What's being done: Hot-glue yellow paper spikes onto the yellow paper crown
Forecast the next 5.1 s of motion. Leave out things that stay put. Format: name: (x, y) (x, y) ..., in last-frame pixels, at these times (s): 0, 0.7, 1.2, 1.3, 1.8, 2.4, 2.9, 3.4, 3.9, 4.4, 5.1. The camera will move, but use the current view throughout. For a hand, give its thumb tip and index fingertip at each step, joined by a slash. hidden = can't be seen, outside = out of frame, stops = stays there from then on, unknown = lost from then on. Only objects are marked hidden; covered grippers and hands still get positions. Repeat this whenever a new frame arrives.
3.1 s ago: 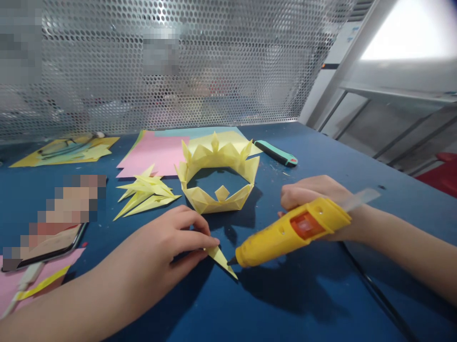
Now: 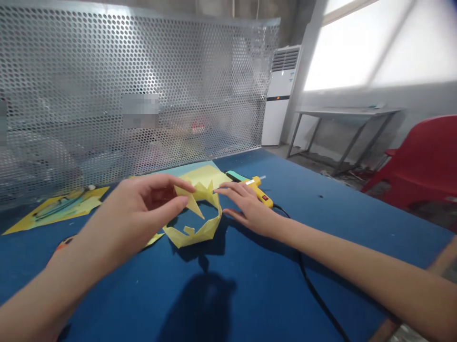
yellow folded paper spike: hidden (198, 225) (198, 233) (198, 235) (201, 240) (201, 238) (202, 236) (204, 237) (213, 238) stops
right hand: (226, 207)/(218, 194) (218, 232)/(218, 224) (218, 232)/(219, 225) (218, 232)/(219, 225) (218, 232)/(219, 224) (218, 232)/(219, 224) (218, 233)/(215, 224) (218, 234)/(214, 225) (218, 235)/(218, 227) stops

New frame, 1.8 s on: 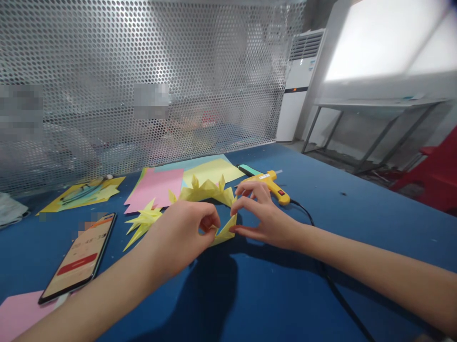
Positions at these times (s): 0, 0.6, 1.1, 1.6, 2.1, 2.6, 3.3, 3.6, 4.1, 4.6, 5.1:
yellow folded paper spike: (216, 230) (216, 228) (217, 226) (219, 227) (227, 229) (227, 229) (228, 229) (228, 228) (227, 229) (228, 226) (230, 215)
left hand: (209, 231)/(217, 236) (211, 232)/(220, 237) (219, 230)/(225, 233) (221, 228)/(224, 228) (215, 245)/(225, 237) (213, 239)/(223, 232) (208, 241)/(225, 233) (210, 241)/(225, 235) (210, 241)/(224, 234) (195, 204)/(193, 184) unknown
right hand: (232, 224)/(233, 216) (232, 224)/(233, 216) (232, 225)/(229, 215) (231, 226)/(228, 216) (232, 227)/(232, 219) (232, 228)/(232, 220) (231, 227)/(231, 220) (232, 228)/(231, 220) (232, 227)/(232, 220) (232, 224)/(233, 217) (235, 215)/(229, 208)

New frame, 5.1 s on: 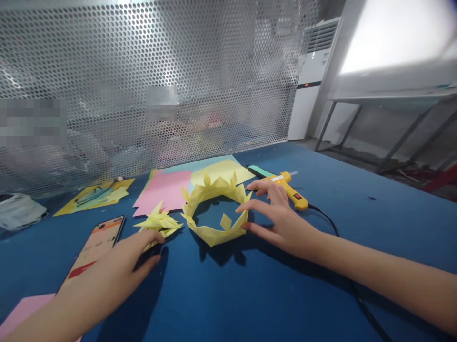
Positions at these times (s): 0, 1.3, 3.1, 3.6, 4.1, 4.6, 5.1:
yellow hot glue gun: (283, 183) hidden (249, 283) (251, 285) (254, 287) (251, 292) (251, 292)
yellow folded paper spike: (241, 221) (243, 206) stops
yellow folded paper spike: hidden (169, 279) (178, 290) stops

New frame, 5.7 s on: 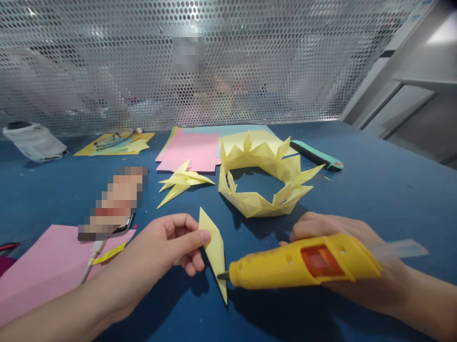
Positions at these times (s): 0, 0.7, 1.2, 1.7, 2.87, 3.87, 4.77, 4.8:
yellow hot glue gun: (306, 263) (312, 285) (313, 279) (319, 278) hidden outside stops
yellow folded paper spike: (214, 250) (213, 248) (213, 249) (213, 249) (209, 143) (259, 154) (272, 176) (273, 177)
left hand: (215, 232)/(201, 247) (215, 232)/(201, 247) (216, 234)/(201, 247) (214, 233)/(200, 247) (212, 131)/(195, 146) (261, 150)/(245, 160) (275, 173)/(263, 181) (277, 172)/(264, 181)

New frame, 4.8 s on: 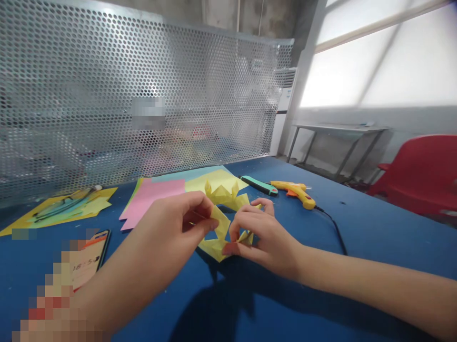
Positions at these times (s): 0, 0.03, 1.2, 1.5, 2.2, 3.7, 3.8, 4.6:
yellow folded paper spike: (221, 223) (221, 223) (225, 227) (225, 230) (225, 230) (227, 227) stops
left hand: (222, 221)/(216, 227) (222, 220)/(217, 227) (225, 225)/(216, 232) (233, 237)/(227, 229) (219, 245)/(222, 246) (227, 241)/(230, 245) (227, 240)/(230, 243) (227, 244)/(229, 254)
right hand: (223, 244)/(236, 244) (223, 244)/(236, 244) (226, 252)/(234, 245) (228, 251)/(235, 245) (230, 250)/(236, 242) (235, 243)/(235, 246) (235, 243)/(235, 245) (232, 249)/(232, 247)

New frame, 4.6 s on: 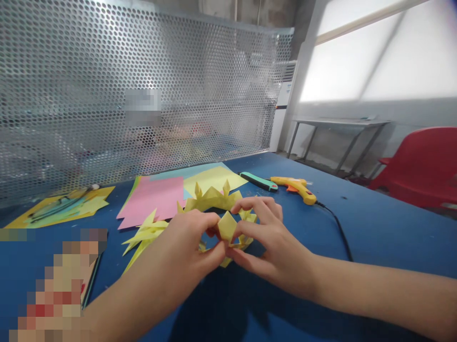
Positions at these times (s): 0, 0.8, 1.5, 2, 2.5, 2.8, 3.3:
yellow paper crown: (219, 223) (217, 221) (220, 222) (218, 220) (216, 213) (214, 209) (222, 219)
yellow folded paper spike: (227, 228) (228, 232) (225, 227) (229, 225) (237, 197) (237, 194) (252, 213)
left hand: (225, 243)/(227, 253) (226, 244)/(223, 254) (226, 241)/(223, 250) (231, 238)/(225, 247) (180, 177)/(179, 188) (159, 220)/(157, 214) (160, 231)/(155, 233)
right hand: (230, 248)/(231, 245) (233, 245)/(231, 251) (231, 244)/(234, 251) (230, 244)/(232, 245) (240, 219)/(238, 224) (237, 214)/(237, 216) (249, 237)/(251, 235)

